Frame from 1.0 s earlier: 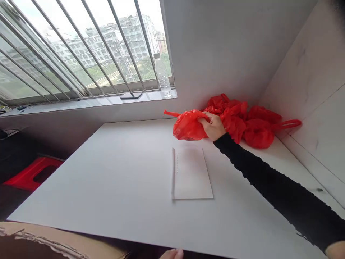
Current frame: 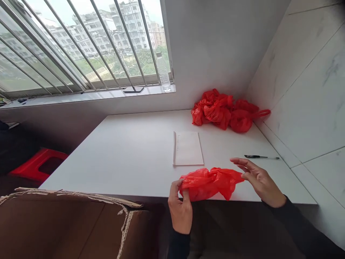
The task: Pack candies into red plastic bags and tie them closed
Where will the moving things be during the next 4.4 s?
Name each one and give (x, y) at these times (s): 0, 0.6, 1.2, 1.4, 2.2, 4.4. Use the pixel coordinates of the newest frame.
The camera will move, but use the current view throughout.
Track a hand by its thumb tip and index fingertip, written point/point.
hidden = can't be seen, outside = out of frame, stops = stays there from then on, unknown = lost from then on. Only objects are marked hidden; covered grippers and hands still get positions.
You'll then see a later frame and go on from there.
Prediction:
red plastic bag of candies: (209, 184) (195, 188) (192, 169) (196, 161) (200, 161) (202, 172)
left hand: (185, 186)/(187, 182) (172, 179)/(168, 167) (165, 172)/(166, 169) (184, 174)/(181, 161) (174, 171)/(176, 162) (191, 176)/(185, 168)
right hand: (239, 171)/(230, 161) (217, 171)/(215, 160) (218, 159)/(217, 159) (214, 160)/(216, 158) unknown

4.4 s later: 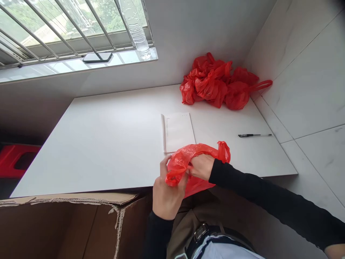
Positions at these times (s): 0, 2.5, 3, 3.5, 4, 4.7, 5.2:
red plastic bag of candies: (194, 164) (194, 168) (197, 168) (206, 164) (231, 204) (200, 176) (199, 171)
left hand: (183, 171)/(175, 162) (174, 164)/(173, 155) (189, 174)/(185, 161) (170, 174)/(172, 166) (212, 166)/(209, 152) (185, 155)/(199, 147) (201, 164)/(196, 160)
right hand: (186, 162)/(185, 165) (203, 161)/(196, 158) (218, 169)/(208, 164) (272, 150)/(270, 144) (243, 179)/(237, 170) (210, 155)/(211, 157) (203, 157)/(198, 155)

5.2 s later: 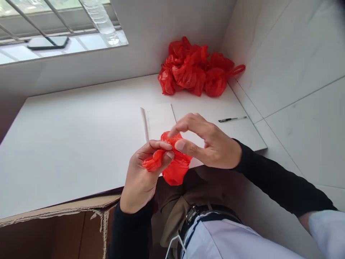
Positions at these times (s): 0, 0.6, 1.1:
red plastic bag of candies: (174, 160) (185, 161) (180, 149)
left hand: (176, 153)/(171, 150) (170, 151)/(179, 134) (169, 153)/(170, 127)
right hand: (175, 145)/(171, 144) (176, 142)/(175, 142) (181, 138)/(180, 137)

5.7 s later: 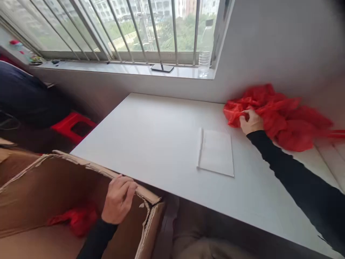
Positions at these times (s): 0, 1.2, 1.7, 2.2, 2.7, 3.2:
red plastic bag of candies: (236, 113) (245, 159) (245, 158) (245, 162) (243, 187) (237, 184)
left hand: (140, 177)/(137, 177) (124, 202)/(119, 202) unknown
right hand: (237, 118)/(239, 115) (253, 183)/(268, 168) (252, 180)/(265, 168) (253, 185)/(252, 180) (256, 174)/(249, 167) (260, 178)/(254, 173)

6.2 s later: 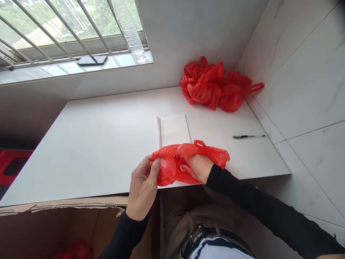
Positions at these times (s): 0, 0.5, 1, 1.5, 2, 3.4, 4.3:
red plastic bag of candies: (186, 164) (185, 165) (186, 166) (188, 167) (194, 166) (191, 180) (185, 175)
left hand: (161, 159)/(165, 160) (163, 165)/(161, 175) (167, 166)/(169, 161) (172, 172)/(172, 159) (173, 174)/(172, 160) (203, 175)/(202, 179) (173, 167)/(181, 156)
right hand: (186, 165)/(181, 158) (185, 155)/(184, 157) (191, 162)/(191, 153) (197, 156)/(201, 160) (236, 169)/(229, 144) (201, 168)/(187, 155) (186, 152)/(179, 150)

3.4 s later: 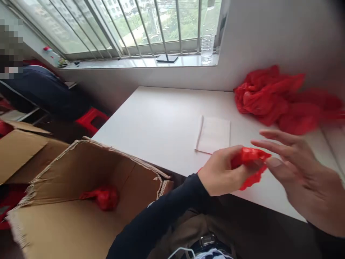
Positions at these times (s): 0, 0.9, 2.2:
red plastic bag of candies: (251, 165) (236, 163) (229, 157)
left hand: (273, 165)/(265, 170) (224, 152)/(237, 146) (212, 137)/(214, 147)
right hand: (267, 160)/(255, 142) (246, 143)/(233, 141) (251, 149)/(246, 155)

